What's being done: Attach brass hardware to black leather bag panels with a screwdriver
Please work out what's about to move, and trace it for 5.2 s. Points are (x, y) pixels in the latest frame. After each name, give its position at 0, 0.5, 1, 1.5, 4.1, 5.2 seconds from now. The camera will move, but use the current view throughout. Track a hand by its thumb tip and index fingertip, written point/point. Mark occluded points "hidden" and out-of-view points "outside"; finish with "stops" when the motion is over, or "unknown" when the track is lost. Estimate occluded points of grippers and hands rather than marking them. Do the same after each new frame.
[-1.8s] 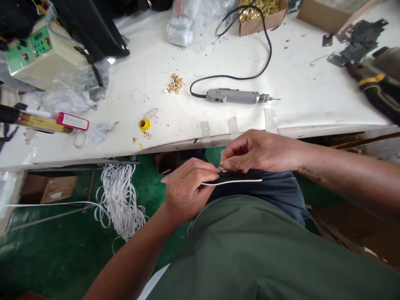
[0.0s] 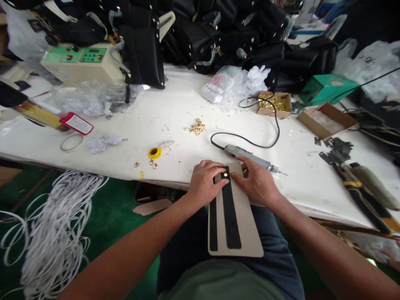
grey electric screwdriver: (251, 158) (246, 155) (247, 156) (248, 157) (260, 152) (245, 154)
right hand: (235, 171)/(237, 158) (235, 156)/(241, 149) (235, 157)/(240, 150) (238, 160)/(244, 148) (221, 163)/(233, 169) unknown

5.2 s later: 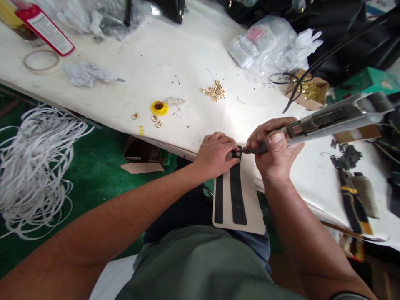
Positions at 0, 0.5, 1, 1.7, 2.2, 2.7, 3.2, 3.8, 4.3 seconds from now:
black and beige leather bag panel: (238, 193) (236, 190) (236, 190) (233, 189) stops
grey electric screwdriver: (268, 136) (258, 136) stops
left hand: (238, 161)/(238, 153) (236, 160)/(238, 151) (237, 160)/(237, 150) (235, 159)/(237, 150) (233, 154)/(235, 147) stops

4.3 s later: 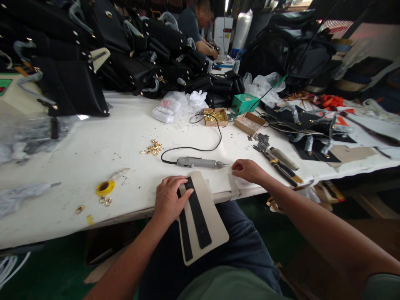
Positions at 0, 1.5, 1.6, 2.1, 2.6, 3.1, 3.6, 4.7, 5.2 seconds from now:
black and beige leather bag panel: (200, 217) (198, 216) (199, 216) (196, 208) (199, 218) (201, 217) stops
right hand: (235, 173)/(233, 171) (245, 148)/(243, 148) (244, 148)/(242, 149) (243, 150)/(242, 148) (244, 151)/(244, 152) (236, 171)/(236, 174) (235, 171)/(236, 174) (235, 172)/(233, 173) (234, 169)/(233, 171)

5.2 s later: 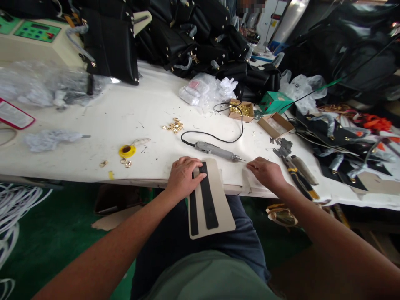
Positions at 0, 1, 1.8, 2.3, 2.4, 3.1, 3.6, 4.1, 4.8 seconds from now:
grey electric screwdriver: (217, 152) (217, 152) (217, 152) (217, 152) (217, 152) (230, 128) (230, 121) (233, 138) (228, 140)
right hand: (249, 166)/(247, 167) (204, 169)/(204, 172) (204, 170)/(206, 172) (213, 157)/(212, 154) (215, 155)/(217, 146) (247, 114)/(220, 130) (242, 111)/(221, 125) (205, 146)/(214, 151) (198, 149)/(207, 154)

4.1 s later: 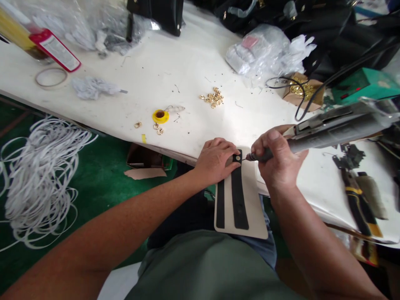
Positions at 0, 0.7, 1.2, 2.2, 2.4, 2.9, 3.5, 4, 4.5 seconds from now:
black and beige leather bag panel: (239, 195) (239, 195) (239, 195) (241, 194) (241, 194) (239, 193) (237, 189) (239, 206) (178, 229)
grey electric screwdriver: (325, 131) (309, 132) (301, 130) (303, 129) (303, 128) (283, 131) (272, 143) (273, 150) (273, 150)
brass handle fitting: (238, 157) (238, 157) (238, 158) (238, 157) (238, 158) (237, 158) (237, 157) (236, 167) (207, 184)
left hand: (239, 165)/(239, 155) (239, 165)/(240, 155) (239, 165)/(239, 156) (240, 164)/(238, 158) (240, 164)/(239, 157) (239, 166)/(237, 157) (237, 165)/(236, 155) (237, 174)/(236, 162) (206, 282)/(195, 249)
right hand: (269, 132)/(274, 141) (254, 133)/(259, 143) (248, 139)/(254, 142) (248, 136)/(254, 144) (248, 136)/(254, 145) (248, 139)/(250, 149) (269, 149)/(275, 139) (252, 234)/(240, 207) (193, 236)/(186, 208)

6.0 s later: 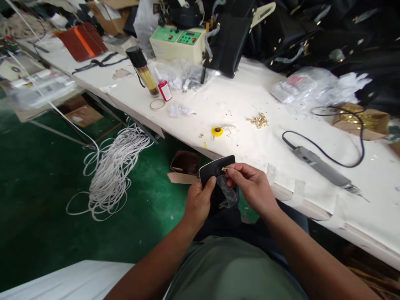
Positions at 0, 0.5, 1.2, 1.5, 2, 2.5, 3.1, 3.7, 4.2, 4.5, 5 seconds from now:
black and beige leather bag panel: (219, 179) (239, 185) (248, 190) (250, 190) (255, 191) (257, 191) (258, 191) (260, 191) (262, 193) (263, 194) (269, 191)
brass handle fitting: (225, 169) (243, 187) (262, 187) (258, 187) (260, 191) (265, 191) (269, 191) (268, 193) (268, 196) (270, 198) (272, 193)
left hand: (216, 178)/(219, 180) (240, 189)/(240, 189) (249, 192)/(246, 197) (250, 195)/(250, 194) (253, 197)/(254, 195) (256, 199)/(257, 195) (255, 198)/(254, 196) (259, 202)/(259, 197) (261, 204)/(261, 200) (262, 208)/(265, 200) (266, 210)/(275, 198)
right hand: (229, 171)/(225, 172) (248, 188)/(242, 186) (264, 192)/(263, 190) (261, 191)/(261, 190) (264, 196)/(264, 194) (266, 196)/(267, 195) (275, 196)/(270, 193) (272, 198)/(271, 200) (273, 203)/(272, 202) (274, 201)/(274, 204) (277, 197)/(278, 198)

